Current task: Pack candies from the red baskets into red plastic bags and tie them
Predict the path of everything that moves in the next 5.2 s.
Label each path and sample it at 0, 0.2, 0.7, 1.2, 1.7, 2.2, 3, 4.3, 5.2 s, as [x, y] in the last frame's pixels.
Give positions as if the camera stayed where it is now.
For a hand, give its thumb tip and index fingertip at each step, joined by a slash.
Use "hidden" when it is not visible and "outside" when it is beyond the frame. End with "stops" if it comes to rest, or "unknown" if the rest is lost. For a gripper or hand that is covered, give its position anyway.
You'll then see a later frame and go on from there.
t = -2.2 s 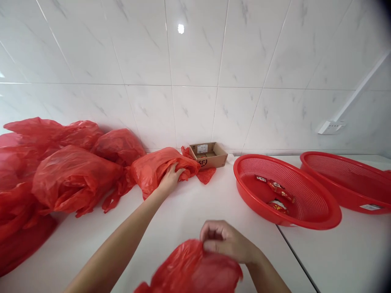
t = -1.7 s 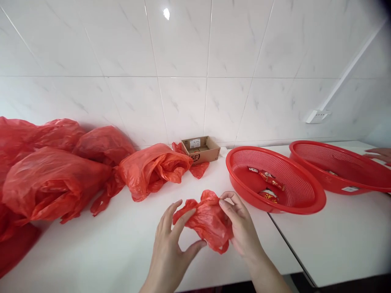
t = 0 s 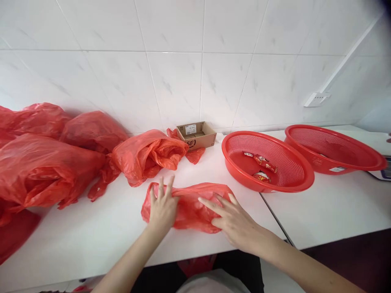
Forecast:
red plastic bag: [189, 208] [202, 211] [197, 206] [218, 222] [225, 217] [225, 209] [222, 209] [219, 215] [219, 216]
bunch of small red candies: [268, 165] [268, 165] [268, 165] [264, 160] [260, 155] [224, 202] stops
bunch of red and gold candy packets: [262, 177] [262, 177] [262, 177] [262, 177] hidden hidden [259, 169] [205, 218] [205, 218]
left hand: [176, 201]/[179, 203] [164, 199]/[172, 198] [163, 205]/[176, 198] [183, 214]/[192, 207] [193, 212]/[194, 195] [197, 210]/[195, 189] [191, 215]/[192, 202] [186, 215]/[188, 208] [186, 216]/[186, 207]
right hand: [226, 223]/[218, 233] [235, 236]/[234, 245] [221, 216]/[212, 199] [259, 176]/[246, 165] [260, 160]/[249, 153] [249, 170]/[237, 165] [263, 170]/[257, 165] [218, 172]/[212, 174] [248, 161]/[250, 160]

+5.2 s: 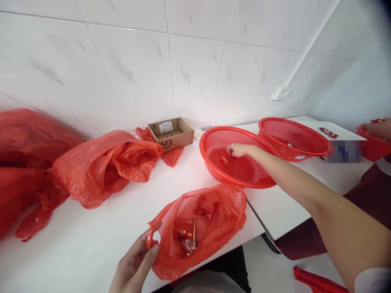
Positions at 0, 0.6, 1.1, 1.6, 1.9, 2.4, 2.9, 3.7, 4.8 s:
red plastic bag: [199, 230] [198, 231] [196, 232] [200, 233] [200, 233] [191, 235] [190, 250] [151, 240] [164, 222]
red and white candy packets: [230, 151] [228, 158] [195, 245] [195, 220] [196, 227] [207, 219] hidden hidden hidden
left hand: [158, 242]/[160, 225] [156, 241]/[155, 219] [160, 243]/[152, 216] [176, 230]/[169, 208] [183, 224]/[183, 230] [154, 240]/[156, 246] [86, 244]/[84, 235] [167, 171]/[174, 156] [147, 187]/[162, 190]
right hand: [227, 158]/[229, 157] [214, 154]/[217, 160] [209, 225]/[195, 203] [197, 213]/[186, 215] [200, 211]/[184, 209] [228, 203]/[223, 194] [265, 181]/[264, 178] [124, 167]/[109, 162] [163, 171]/[147, 171]

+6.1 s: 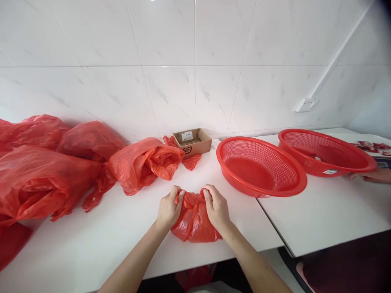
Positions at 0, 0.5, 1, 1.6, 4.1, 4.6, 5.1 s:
left hand: [182, 191]/[182, 196] [165, 198]/[164, 208] [181, 195]/[181, 201] [172, 196]/[175, 201] unknown
right hand: [205, 193]/[200, 194] [215, 186]/[211, 189] [206, 191]/[203, 194] [207, 189]/[207, 198] [194, 207]/[198, 210] [195, 213]/[199, 215] [191, 204]/[190, 206]

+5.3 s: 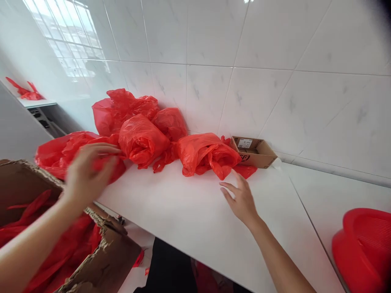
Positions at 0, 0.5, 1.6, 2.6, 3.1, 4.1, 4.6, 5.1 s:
red plastic bag: hidden [227, 225] [255, 230] [243, 230] [257, 225] hidden hidden [263, 275]
dark red candy packet with white label: hidden hidden hidden hidden hidden [331, 216] [329, 221] [314, 289]
left hand: [116, 161]/[118, 155] [208, 167]/[217, 162] [229, 198]/[223, 204] [219, 199]/[219, 202] [219, 207]/[241, 207] unknown
right hand: [223, 189]/[221, 184] [269, 235]/[260, 233] [294, 219]/[288, 215] [277, 285]/[249, 254] [269, 234]/[260, 205] [343, 217]/[337, 202] [323, 220]/[323, 219] [308, 248]/[284, 247]

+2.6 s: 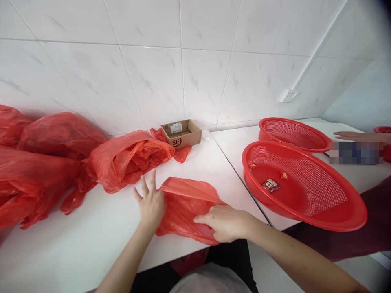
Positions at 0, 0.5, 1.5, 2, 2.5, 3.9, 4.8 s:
red plastic bag: [188, 210] [195, 200] hidden hidden [203, 238] hidden hidden
dark red candy packet with white label: hidden hidden [236, 161] [238, 164] [226, 223] [186, 225] [186, 225]
bunch of dark red candy packets: [271, 186] [271, 186] [271, 186] [271, 186] [271, 186] [245, 173] [243, 175]
left hand: [162, 196]/[164, 199] [160, 207]/[181, 192] unknown
right hand: [216, 233]/[197, 226] [204, 201]/[194, 181] [239, 159]/[236, 150] [235, 165]/[236, 164] [210, 203]/[201, 212] [251, 178]/[244, 174] [231, 172]/[227, 173]

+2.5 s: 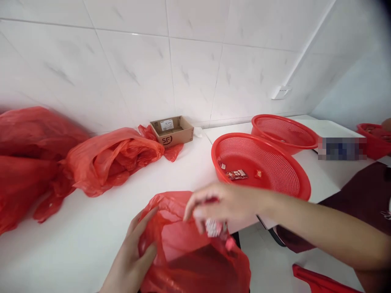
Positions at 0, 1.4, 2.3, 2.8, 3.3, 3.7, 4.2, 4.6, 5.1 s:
red plastic bag: [191, 244] hidden hidden [182, 235] [183, 236] [181, 235] [164, 240] [141, 199] [138, 187]
dark red candy packet with white label: [214, 228] [175, 228] [175, 228] [175, 228] [175, 228] [175, 228] [175, 228] hidden hidden
bunch of dark red candy packets: [236, 174] [236, 172] [231, 178] [189, 210] [181, 215] [181, 215] [181, 215] hidden hidden
small orange candy: [258, 173] [258, 173] [258, 173] [258, 173] [252, 171] [202, 187] hidden hidden hidden
right hand: [195, 209]/[186, 219] [242, 177]/[234, 174] [219, 174]/[215, 175] [186, 193]/[178, 187] [248, 178]/[247, 172] [202, 191]/[199, 183] [219, 223]/[208, 226] [207, 148]/[197, 143] [206, 131]/[202, 124]

